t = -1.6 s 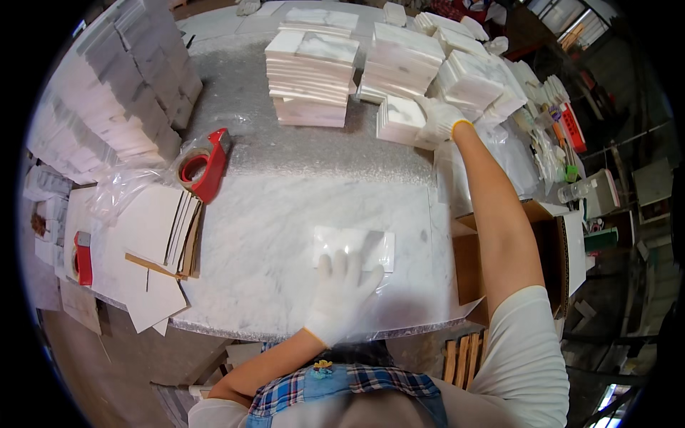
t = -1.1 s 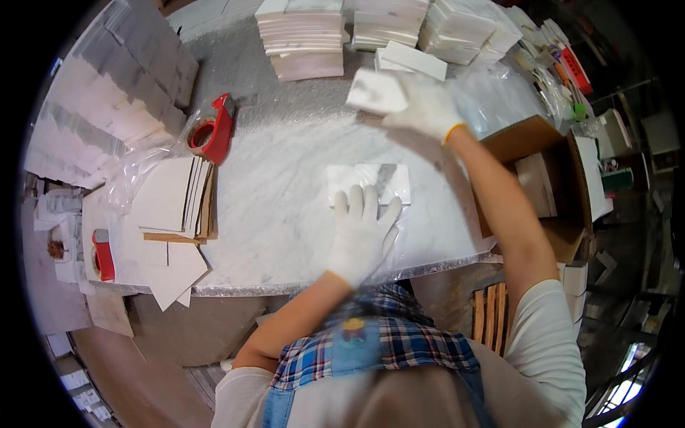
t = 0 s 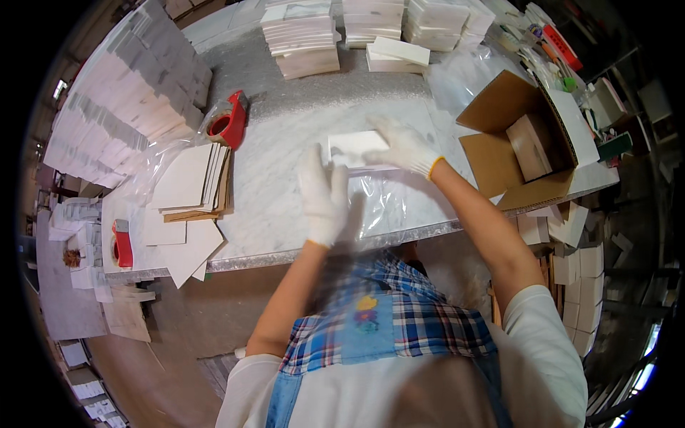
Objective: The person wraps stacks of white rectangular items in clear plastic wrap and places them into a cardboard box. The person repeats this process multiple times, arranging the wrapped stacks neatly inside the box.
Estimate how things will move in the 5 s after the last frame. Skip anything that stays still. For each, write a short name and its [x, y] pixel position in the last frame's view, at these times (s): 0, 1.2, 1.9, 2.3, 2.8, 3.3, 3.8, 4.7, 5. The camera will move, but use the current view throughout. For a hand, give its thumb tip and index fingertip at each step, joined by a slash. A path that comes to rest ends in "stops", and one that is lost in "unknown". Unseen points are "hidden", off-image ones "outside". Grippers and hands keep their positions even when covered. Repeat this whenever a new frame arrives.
plain white marble tiles: [400, 50] [400, 50] [400, 50] [400, 50] [400, 50] [395, 51] [389, 53] [374, 122] [362, 148]
clear plastic wrap sheet: [380, 205] [368, 211] [377, 105] [368, 124] [364, 125] [360, 112] [358, 114] [347, 102] [359, 104]
left hand: [346, 173]/[325, 151] [334, 201]/[332, 164] [333, 134]/[335, 137] [341, 128]/[334, 133] [333, 132]/[334, 138] [335, 128]/[335, 140] [337, 128]/[335, 141] [339, 127]/[339, 134] [340, 128]/[339, 135]
right hand: [369, 156]/[371, 118] [396, 185]/[391, 190] [425, 62]/[414, 65] [385, 126]/[392, 132] [383, 125]/[388, 124] [403, 69]/[399, 42] [405, 67]/[387, 39] [394, 145]/[389, 97] [381, 171]/[370, 126]

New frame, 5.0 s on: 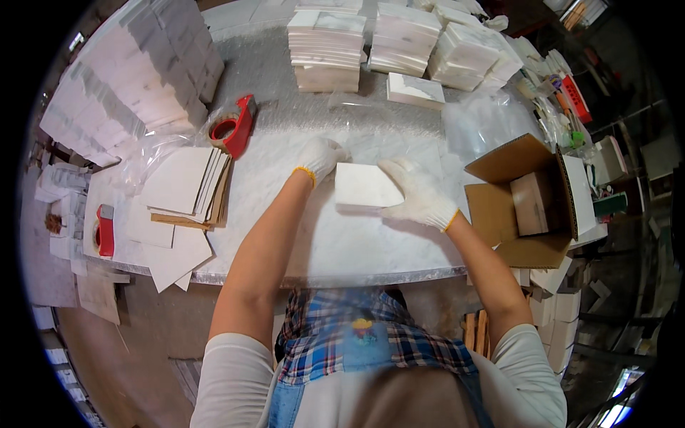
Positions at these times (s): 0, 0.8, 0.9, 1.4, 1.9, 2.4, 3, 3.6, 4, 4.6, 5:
white marble tiles with a gray patch: [415, 88] [415, 88] [415, 88] [415, 88] [415, 88] [424, 89] [421, 93] [386, 162] [386, 183] [380, 183] [380, 183]
clear plastic wrap sheet: [372, 134] [376, 127] [380, 117] [385, 246] [371, 240] [358, 247] [351, 244] [361, 242] [362, 246] [373, 258] [395, 157]
left hand: [349, 155]/[346, 162] [374, 84]/[375, 89] [377, 69]/[379, 72] [354, 269]/[361, 253] [336, 290]/[339, 286] [408, 104]/[409, 85] [406, 106]/[414, 75] [369, 183]/[379, 137] [372, 208]/[376, 160] [318, 221]/[334, 171] [360, 157]/[359, 154]
right hand: [385, 211]/[382, 162] [389, 124]/[386, 129] [403, 105]/[398, 105] [423, 271]/[419, 264] [385, 299]/[380, 293] [377, 296]/[372, 292] [371, 297]/[372, 296] [380, 297]/[383, 295] [379, 298]/[377, 293] [402, 312]/[403, 304] [433, 135]/[425, 130]

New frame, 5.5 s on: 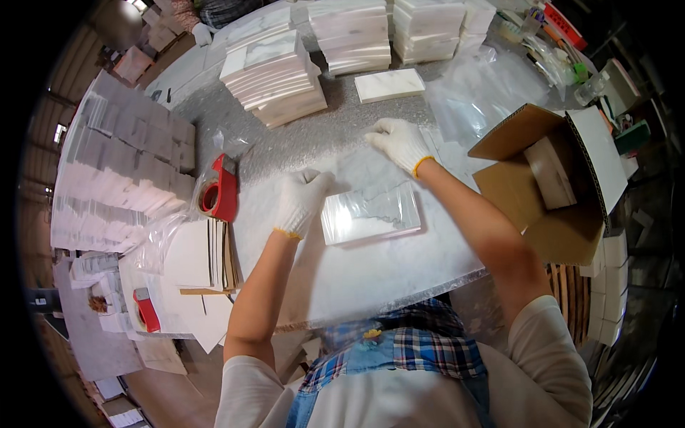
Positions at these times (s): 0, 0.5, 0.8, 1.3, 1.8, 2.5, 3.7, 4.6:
white marble tiles with faint veins: [390, 86] [391, 83] [398, 84] [383, 92] [389, 205] [379, 216] stops
clear plastic wrap sheet: [359, 180] [356, 187] [358, 195] [349, 188] [348, 157] [350, 147] [376, 212] [379, 220]
left hand: [329, 176]/[331, 188] [371, 106]/[363, 84] [390, 103]/[385, 76] [368, 120]/[359, 81] [359, 234]/[361, 176] [328, 154]/[313, 142] [354, 220]/[342, 186] [350, 223]/[353, 187]
right hand: [368, 136]/[372, 133] [370, 145]/[377, 145] [372, 147]/[379, 150] [372, 142]/[374, 145] [368, 136]/[372, 134] [371, 117]/[373, 112] [414, 242]/[408, 232] [424, 229]/[417, 223]

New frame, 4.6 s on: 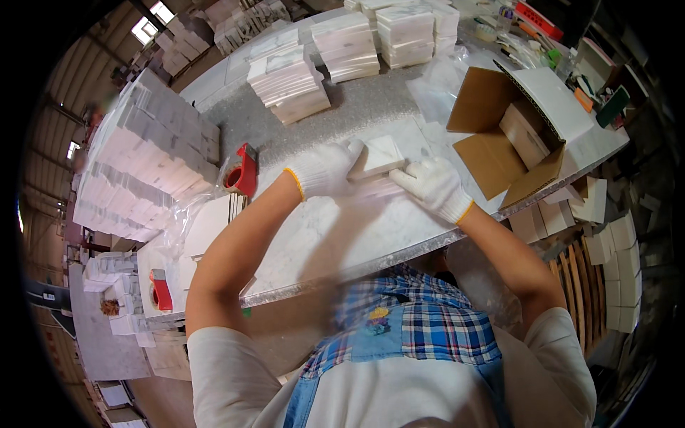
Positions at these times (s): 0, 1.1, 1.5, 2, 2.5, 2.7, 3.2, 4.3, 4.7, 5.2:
white marble tile stack (base of the new bundle): [371, 188] [364, 183] [364, 185] [375, 200] [374, 199] [384, 197] [377, 194] [307, 226] [297, 216] [379, 223]
clear plastic wrap sheet: [371, 177] [363, 172] [364, 183] [375, 199] [374, 198] [384, 197] [376, 193] [307, 225] [297, 215] [381, 223]
left hand: [349, 181]/[350, 153] [339, 158]/[333, 159] [343, 187]/[336, 175] [369, 239]/[328, 177] [373, 237]/[329, 182] [369, 237]/[347, 163] [372, 229]/[356, 169] [314, 249]/[303, 217] [313, 252]/[296, 216] [358, 227]/[375, 210]
right hand: [409, 182]/[403, 176] [376, 148]/[388, 141] [380, 178]/[391, 148] [396, 227]/[408, 161] [396, 232]/[414, 164] [405, 229]/[415, 160] [382, 225]/[376, 154] [330, 259]/[315, 177] [315, 249]/[310, 172] [388, 217]/[394, 190]

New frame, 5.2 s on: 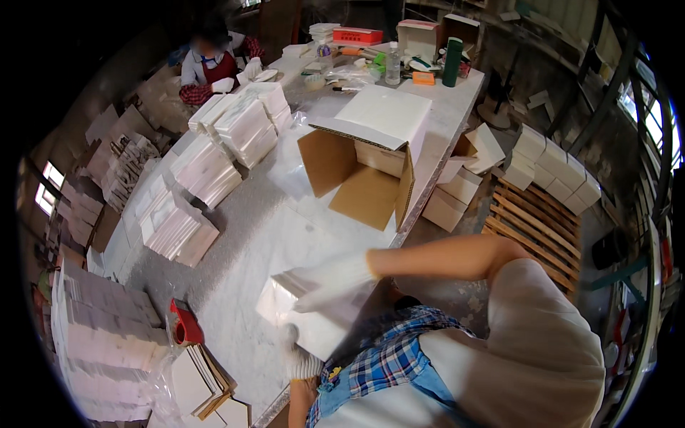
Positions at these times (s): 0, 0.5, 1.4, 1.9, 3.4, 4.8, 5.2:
white marble tile stack (base of the new bundle): [303, 311] [342, 198] [361, 176] [374, 144] [377, 145] [363, 154] [376, 155]
clear plastic wrap sheet: [303, 311] [342, 198] [361, 176] [374, 144] [377, 145] [363, 154] [376, 155]
open cardboard box: [367, 153] [367, 153] [368, 152] [376, 152] [386, 148] [357, 162] [358, 161]
plastic-wrapped white tile stack: [379, 157] [379, 157] [379, 157] [379, 157] [379, 157] [342, 184] [350, 190]
left hand: [288, 325]/[297, 302] [332, 199]/[334, 185] [353, 161]/[360, 169] [378, 136]/[375, 153] [386, 131]/[388, 143] [378, 195]/[355, 192] [384, 217]/[360, 213]
right hand: [296, 309]/[295, 281] [392, 93]/[399, 89] [394, 99]/[400, 99] [406, 91]/[407, 88] [406, 109]/[399, 114] [422, 121]/[415, 125] [438, 97]/[433, 101]

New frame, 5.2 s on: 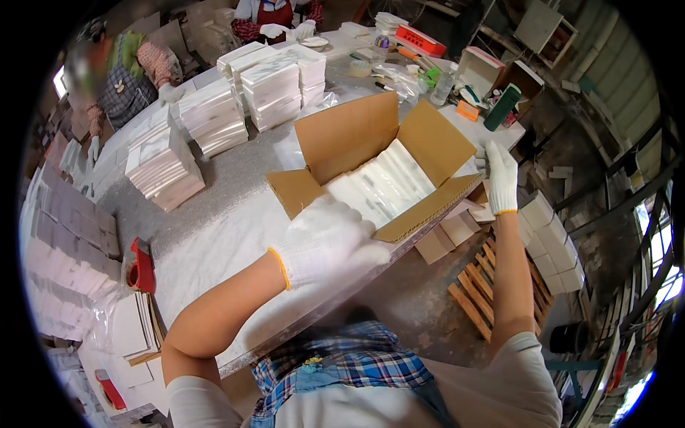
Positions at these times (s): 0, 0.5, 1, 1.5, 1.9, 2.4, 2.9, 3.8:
white marble tile stack (base of the new bundle): [398, 178] [394, 178] [398, 223] [398, 232] [400, 232] [402, 227] [376, 239] [332, 229]
clear plastic wrap sheet: [398, 178] [394, 178] [398, 223] [398, 232] [400, 232] [402, 227] [376, 239] hidden
open cardboard box: [377, 177] [375, 174] [376, 216] [369, 211] [355, 222] [356, 227] [343, 240] [303, 224]
plastic-wrapped white tile stack: [355, 199] [347, 194] [340, 224] [335, 242] [325, 248] [328, 250] [312, 257] hidden
left hand: [383, 254]/[358, 235] [364, 234]/[356, 229] [291, 264]/[306, 247] [391, 213]/[414, 190] [384, 210]/[410, 190] [379, 217]/[412, 188] [347, 221]/[357, 193] [310, 194]/[292, 184]
right hand: [484, 144]/[476, 145] [439, 153]/[434, 152] [441, 221]/[440, 232] [428, 220]/[422, 212] [419, 229]/[413, 228] [415, 240]/[410, 230] [393, 253]/[397, 244] [366, 142]/[362, 144]

